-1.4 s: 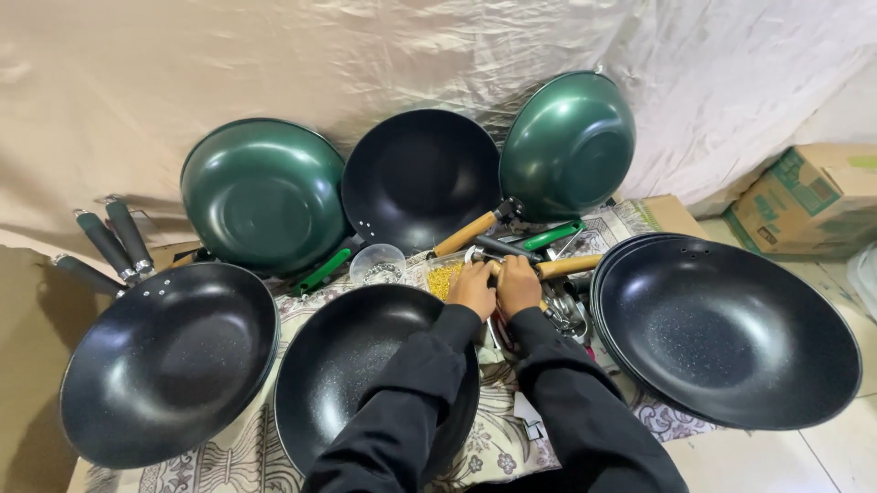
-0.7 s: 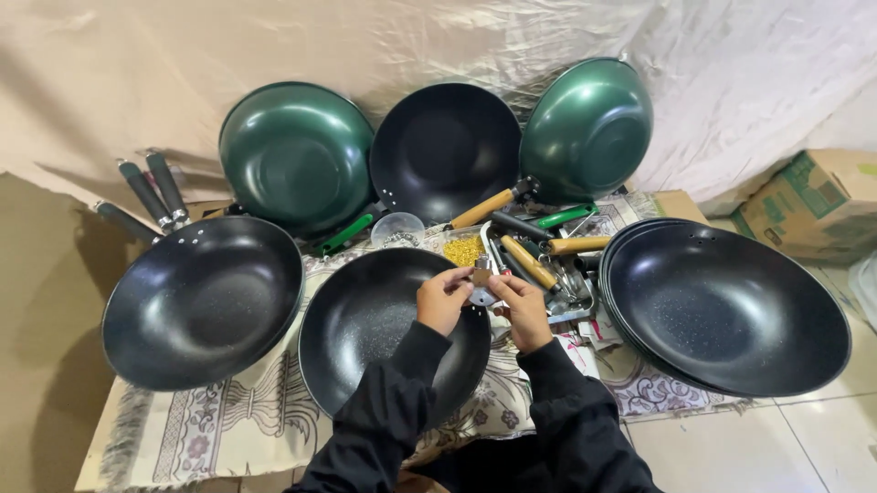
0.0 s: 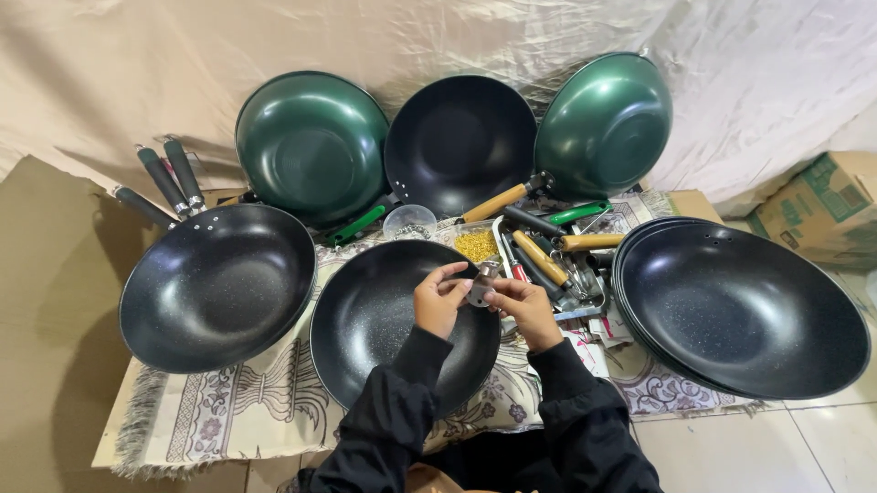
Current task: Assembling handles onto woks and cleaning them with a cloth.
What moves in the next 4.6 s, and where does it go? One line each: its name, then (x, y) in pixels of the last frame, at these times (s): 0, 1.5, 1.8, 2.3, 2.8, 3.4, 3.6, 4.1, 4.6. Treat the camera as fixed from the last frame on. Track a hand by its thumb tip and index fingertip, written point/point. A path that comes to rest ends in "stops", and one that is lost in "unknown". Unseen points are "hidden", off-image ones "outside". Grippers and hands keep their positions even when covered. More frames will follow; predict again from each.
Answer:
green wok without a handle, black inside: (400, 329) (419, 331) (431, 330) (435, 328) (442, 327) (437, 334) (436, 334) (433, 339) (436, 342)
metal handle bracket: (481, 286) (511, 279) (509, 256) (480, 242) (508, 247) (451, 289) (449, 285) (447, 293) (447, 297)
left hand: (471, 282)/(467, 263) (492, 374)/(492, 369) (469, 353)/(471, 353) (423, 297)/(417, 306) (428, 293)/(416, 311) (416, 286)/(408, 306) (415, 286)/(409, 305) (420, 296)/(409, 313) (430, 308)/(408, 318)
right hand: (485, 295)/(487, 286) (511, 276)/(502, 273) (509, 254)/(500, 254) (499, 235)/(491, 240) (499, 247)/(500, 247) (449, 287)/(461, 269) (452, 281)/(463, 263) (450, 287)/(456, 276) (448, 294)/(456, 281)

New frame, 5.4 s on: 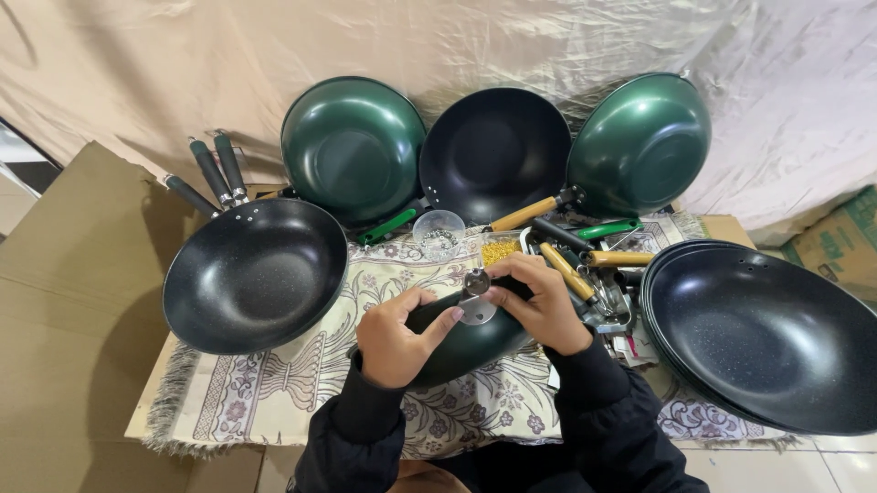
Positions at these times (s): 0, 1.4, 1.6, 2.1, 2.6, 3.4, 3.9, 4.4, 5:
green wok without a handle, black inside: (462, 341) (459, 343) (457, 344) (438, 358) (417, 341) (388, 309) (398, 311) (411, 309) (420, 307)
metal handle bracket: (477, 297) (477, 309) (475, 318) (445, 344) (413, 331) (360, 293) (375, 295) (394, 292) (407, 295)
clear plastic cup of screws: (438, 234) (438, 234) (438, 234) (438, 234) (438, 234) (442, 238) (500, 280) (507, 285) (502, 290)
left hand: (459, 304)/(438, 313) (456, 319)/(440, 325) (456, 330)/(442, 331) (440, 359)/(438, 357) (411, 345)/(425, 342) (368, 304)/(359, 335) (382, 304)/(391, 313) (400, 304)/(407, 312) (413, 311)/(410, 326)
right hand: (483, 290)/(486, 280) (482, 315)/(484, 289) (477, 324)/(479, 299) (451, 346)/(446, 326) (426, 327)/(410, 300) (444, 265)/(445, 259) (496, 295)/(498, 301) (498, 298)/(510, 288) (503, 291)/(498, 294)

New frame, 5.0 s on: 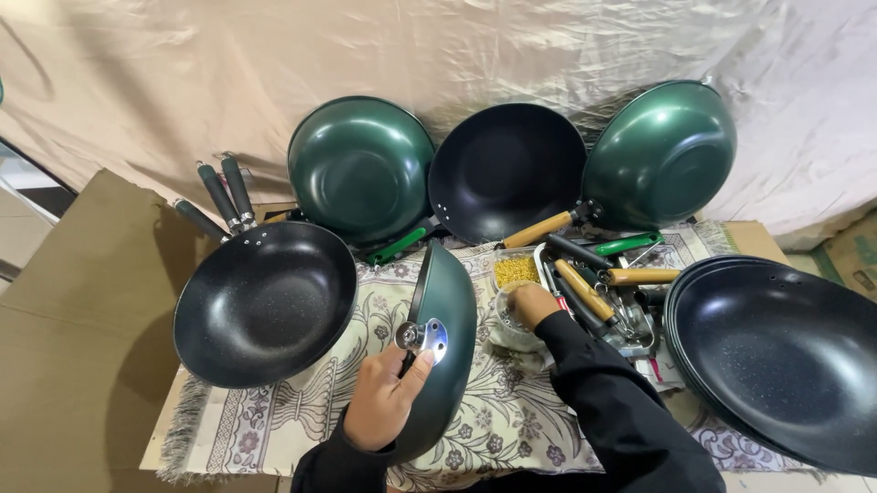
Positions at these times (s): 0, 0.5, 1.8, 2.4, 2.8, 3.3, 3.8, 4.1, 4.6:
green wok without a handle, black inside: (436, 349) (439, 354) (436, 369) (448, 383) stops
metal handle bracket: (422, 337) (430, 343) (426, 358) (444, 369) stops
left hand: (429, 356)/(426, 369) (435, 358)/(443, 359) (430, 376)/(445, 370) (446, 387)/(444, 393) (450, 390)/(437, 399) (448, 385)/(438, 395) stops
right hand: (520, 311)/(515, 313) (527, 302)/(516, 304) (514, 265)/(525, 262) (436, 338)/(437, 334) (447, 352)/(450, 360) (446, 355)/(449, 363) (446, 348)/(456, 353) (446, 358)/(452, 361) (446, 361)/(453, 361)

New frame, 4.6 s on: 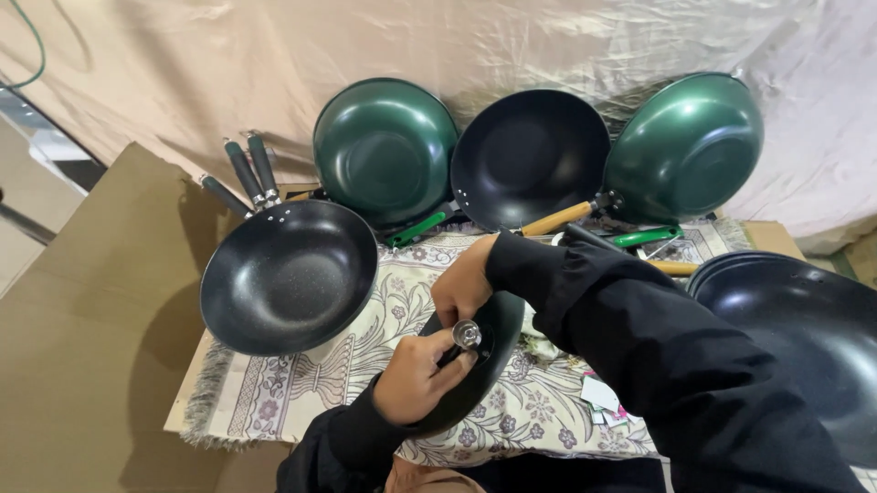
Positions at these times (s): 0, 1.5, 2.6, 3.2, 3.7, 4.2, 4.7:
green wok without a handle, black inside: (469, 353) (464, 337) (454, 329) stops
metal handle bracket: (469, 336) (455, 328) (441, 321) (448, 322) (456, 327) stops
left hand: (470, 354)/(465, 362) (456, 342)/(440, 366) (446, 335)/(438, 360) (452, 334)/(450, 354) (460, 341)/(468, 318) (462, 342)/(470, 324) (464, 344)/(474, 325)
right hand: (465, 333)/(472, 334) (481, 281)/(478, 235) (545, 290)/(541, 294) (527, 275)/(535, 279) (475, 343)/(487, 341) (478, 346)/(487, 346) (481, 339)/(479, 326)

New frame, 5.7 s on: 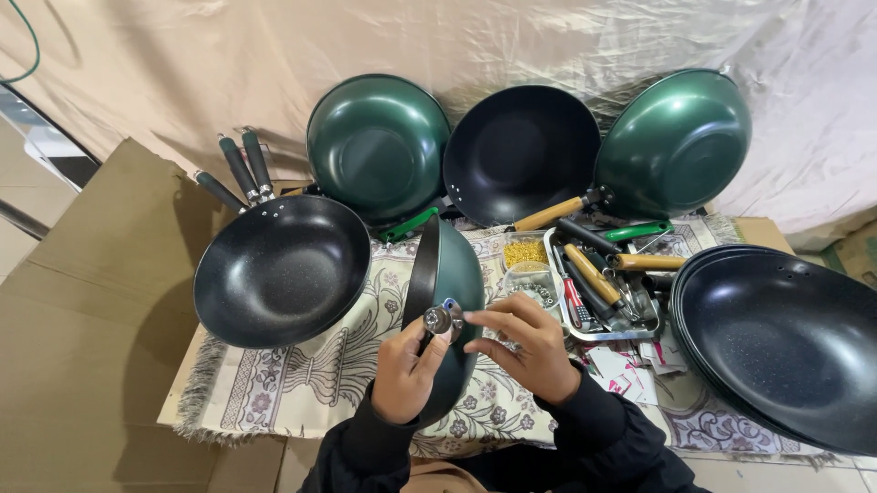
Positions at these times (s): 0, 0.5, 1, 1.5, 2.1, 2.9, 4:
left hand: (446, 333)/(457, 311) (447, 334)/(457, 311) (452, 333)/(461, 311) (449, 337)/(460, 338) (449, 336)/(439, 358) (464, 360)/(465, 328) (467, 359)/(466, 318)
right hand: (465, 349)/(470, 324) (469, 337)/(465, 320) (465, 330)/(466, 321) (469, 334)/(462, 322) stops

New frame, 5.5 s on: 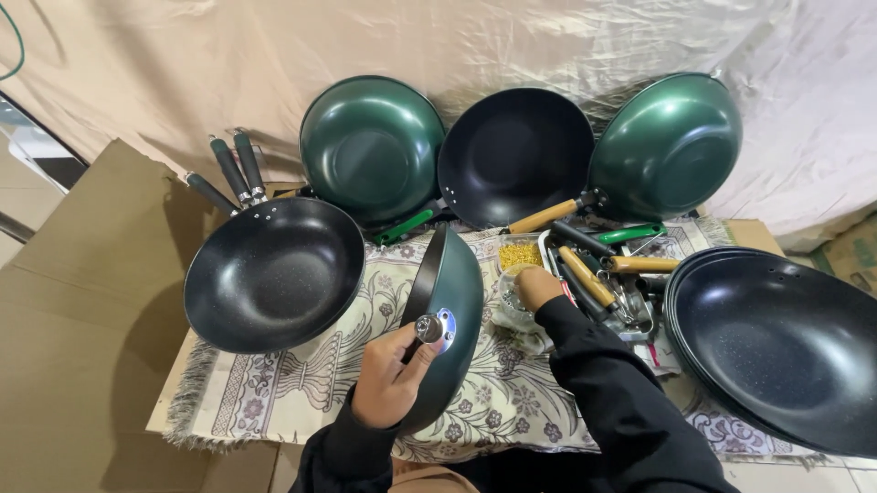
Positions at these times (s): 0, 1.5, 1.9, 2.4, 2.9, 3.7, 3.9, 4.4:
green wok without a handle, black inside: (441, 329) (446, 351) (450, 355) (449, 356) (451, 356) (449, 352) (453, 350) (446, 333)
metal handle bracket: (436, 329) (457, 353) (458, 360) (455, 360) (456, 362) (453, 353) (461, 357) (443, 339)
left hand: (440, 342)/(447, 345) (453, 367)/(457, 369) (454, 369)/(460, 368) (452, 371)/(439, 380) (455, 371)/(442, 380) (449, 365)/(455, 366) (456, 369)/(462, 361) (444, 354)/(459, 348)
right hand: (522, 289)/(518, 285) (444, 282)/(448, 275) (461, 330)/(455, 337) (455, 332)/(452, 344) (455, 338)/(452, 345) (446, 323)/(441, 325) (453, 328)/(438, 328) (491, 214)/(488, 210)

